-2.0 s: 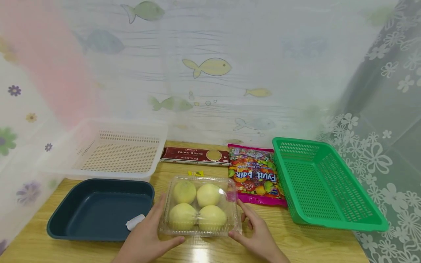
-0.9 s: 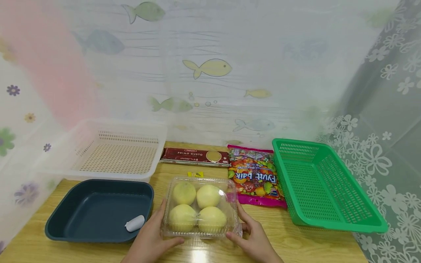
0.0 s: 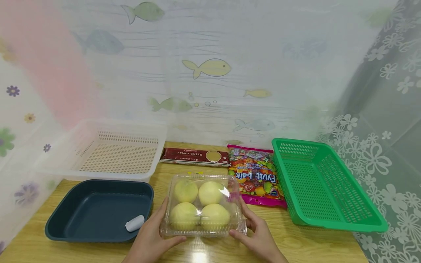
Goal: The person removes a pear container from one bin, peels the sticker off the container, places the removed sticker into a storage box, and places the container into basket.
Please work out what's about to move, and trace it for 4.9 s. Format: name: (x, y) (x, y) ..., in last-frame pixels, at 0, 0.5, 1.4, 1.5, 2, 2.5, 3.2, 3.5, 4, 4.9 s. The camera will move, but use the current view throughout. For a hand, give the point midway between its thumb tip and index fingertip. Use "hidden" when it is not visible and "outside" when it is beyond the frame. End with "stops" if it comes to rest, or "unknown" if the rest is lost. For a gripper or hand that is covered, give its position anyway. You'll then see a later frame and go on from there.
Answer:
clear plastic container of pears: (201, 205) (201, 203) (194, 184) (193, 182) (185, 173) (178, 170) (159, 167) (151, 163) (140, 158) (127, 149)
left hand: (176, 215) (175, 212) (161, 196) (159, 194) (152, 183) (143, 179) (124, 174) (117, 170) (106, 165) (91, 154)
right hand: (232, 212) (233, 209) (231, 192) (230, 189) (225, 178) (217, 177) (193, 172) (184, 169) (172, 163) (156, 154)

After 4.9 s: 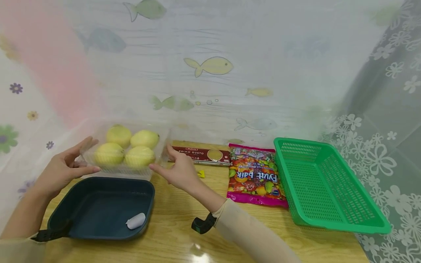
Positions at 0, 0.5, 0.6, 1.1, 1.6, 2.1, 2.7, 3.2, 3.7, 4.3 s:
clear plastic container of pears: (128, 148) (124, 144) (122, 144) (120, 144) (120, 143) (118, 144) (120, 147) stops
left hand: (93, 152) (90, 147) (89, 146) (90, 145) (90, 143) (90, 144) (93, 147) (90, 149) (86, 147) (87, 145)
right hand: (157, 152) (150, 150) (149, 149) (143, 154) (143, 146) (140, 145) (139, 154) (132, 159) (133, 157) (136, 153)

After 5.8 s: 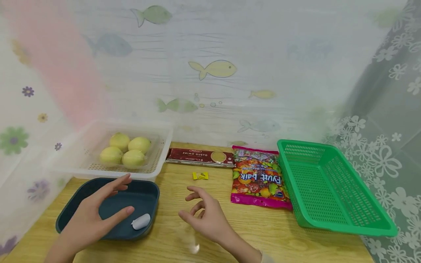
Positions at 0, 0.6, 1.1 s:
left hand: (131, 192) (144, 197) unknown

